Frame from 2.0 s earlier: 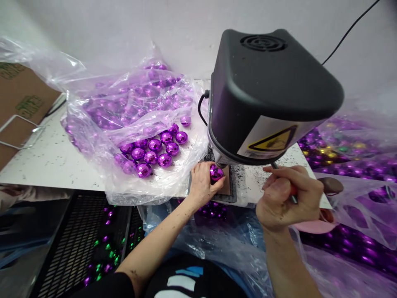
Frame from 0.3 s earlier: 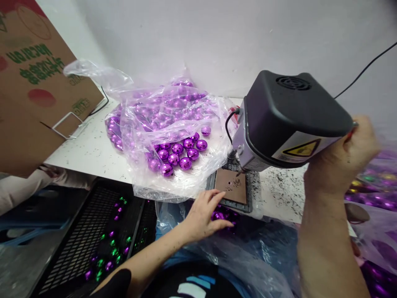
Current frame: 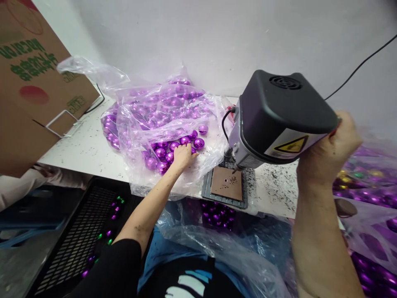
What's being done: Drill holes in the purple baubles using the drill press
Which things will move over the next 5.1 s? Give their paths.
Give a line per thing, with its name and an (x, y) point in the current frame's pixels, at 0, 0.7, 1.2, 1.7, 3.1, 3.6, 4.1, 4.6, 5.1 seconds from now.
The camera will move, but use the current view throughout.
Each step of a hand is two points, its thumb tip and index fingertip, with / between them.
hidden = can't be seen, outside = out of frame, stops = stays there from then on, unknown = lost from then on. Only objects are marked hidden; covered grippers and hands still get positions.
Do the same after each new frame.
purple bauble: (191, 151) (222, 174) (230, 178) (231, 178) (231, 177) (228, 179) hidden hidden hidden
purple bauble: (198, 143) (198, 143) (198, 143) (198, 143) (198, 143) (198, 143) (199, 144) (205, 154) (222, 173)
drill press lever with red grip: (335, 126) (335, 126) (337, 125) (339, 153) (290, 191) (303, 173) (318, 152) (337, 126) (337, 127)
left hand: (197, 152)/(191, 147) (226, 181)/(223, 165) (233, 184)/(233, 171) (235, 182)/(232, 173) (235, 182)/(231, 172) (234, 186)/(230, 173) (211, 157)/(208, 148) (211, 154)/(207, 149) (228, 177)/(225, 166)
right hand: (326, 109)/(313, 130) (335, 112)/(311, 128) (338, 112)/(312, 127) (323, 140)/(312, 144) (279, 183)/(272, 180) unknown

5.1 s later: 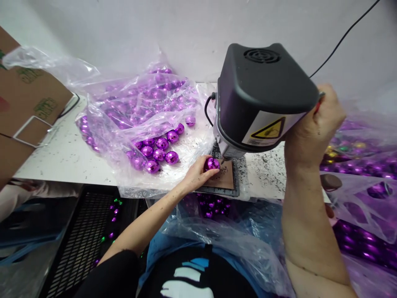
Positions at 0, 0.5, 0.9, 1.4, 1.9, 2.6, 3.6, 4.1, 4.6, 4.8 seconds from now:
purple bauble: (213, 165) (221, 168) (220, 167) (221, 168) (220, 168) (220, 169) hidden hidden hidden hidden
purple bauble: (172, 157) (172, 157) (172, 157) (172, 157) (172, 157) (172, 157) (172, 157) (172, 157) (179, 163) (196, 169)
drill press lever with red grip: (318, 104) (320, 102) (323, 102) (289, 175) (284, 178) (316, 143) (318, 103) stops
left hand: (217, 169)/(214, 158) (227, 175)/(221, 161) (225, 173)/(221, 162) (225, 174)/(221, 163) (225, 173)/(221, 163) (225, 174)/(220, 162) (206, 234)/(201, 227) (195, 190)/(196, 191) (177, 158)/(179, 154) (195, 168)/(196, 160)
right hand: (315, 87)/(294, 109) (314, 85)/(295, 108) (299, 95)/(289, 111) (275, 164)/(271, 173) (268, 168)/(264, 165) (296, 130)/(288, 133) (295, 89)/(292, 108) (291, 91)/(288, 109) unknown

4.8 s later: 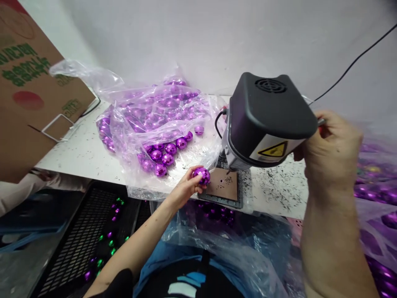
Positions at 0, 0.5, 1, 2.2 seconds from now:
purple bauble: (202, 176) (220, 177) (226, 180) (225, 179)
drill press lever with red grip: (320, 127) (319, 128) (320, 129) (300, 187)
left hand: (202, 175)/(203, 168) (225, 182)/(220, 168) (227, 184)/(226, 173) (229, 181)/(226, 175)
right hand: (293, 117)/(291, 125) (298, 115)/(293, 127) (288, 120)/(291, 126) (285, 175)/(283, 171)

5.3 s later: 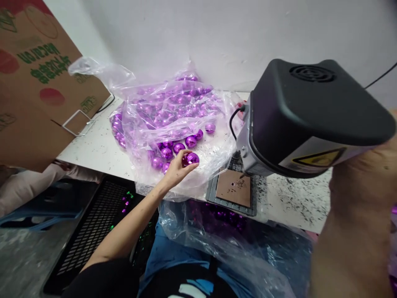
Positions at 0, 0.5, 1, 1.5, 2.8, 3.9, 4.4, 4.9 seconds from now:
purple bauble: (192, 159) (236, 174) (246, 183) (247, 183) (242, 181) (240, 183) (213, 222) hidden
drill press lever with red grip: hidden hidden (384, 134) (385, 131) (322, 208) (388, 168) (386, 156) (385, 145)
left hand: (199, 163)/(195, 153) (234, 180)/(229, 169) (239, 190)/(241, 174) (242, 187)/(239, 172) (243, 187)/(239, 174) (244, 189)/(239, 174) (223, 235)/(222, 203) (188, 155)/(186, 143)
right hand: (349, 112)/(337, 129) (346, 110)/(339, 129) (364, 106)/(344, 128) (373, 110)/(344, 129) (300, 192)/(300, 184) (362, 149)/(340, 153) unknown

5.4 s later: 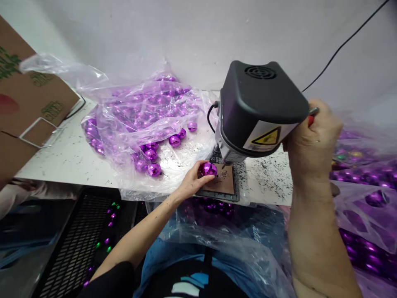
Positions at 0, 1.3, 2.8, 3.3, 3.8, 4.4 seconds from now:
purple bauble: (208, 171) (221, 173) (212, 208) hidden hidden hidden
purple bauble: (154, 170) (154, 170) (154, 170) (156, 170) (181, 173) (204, 176)
drill press lever with red grip: (311, 118) (287, 180) hidden hidden hidden (310, 116)
left hand: (214, 175)/(210, 164) (225, 178)/(220, 168) (215, 218)/(215, 196) (161, 174)/(157, 161) (175, 170)/(185, 166) (211, 182)/(205, 166)
right hand: (291, 101)/(289, 119) (272, 169)/(276, 166) unknown

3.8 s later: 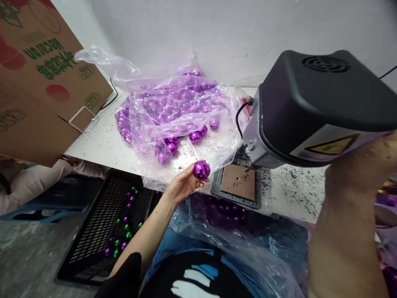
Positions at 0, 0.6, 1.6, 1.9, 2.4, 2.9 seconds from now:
purple bauble: (202, 170) (225, 175) (241, 176) stops
drill press lever with red grip: hidden (393, 121) (395, 120) (383, 163) (340, 195) (322, 198)
left hand: (196, 166)/(205, 163) (232, 183)/(226, 166) (246, 182)/(242, 168) stops
right hand: (374, 101)/(349, 125) (389, 100)/(358, 126) outside/(353, 123) (357, 152)/(344, 152) (314, 182)/(324, 176) (303, 187)/(301, 180)

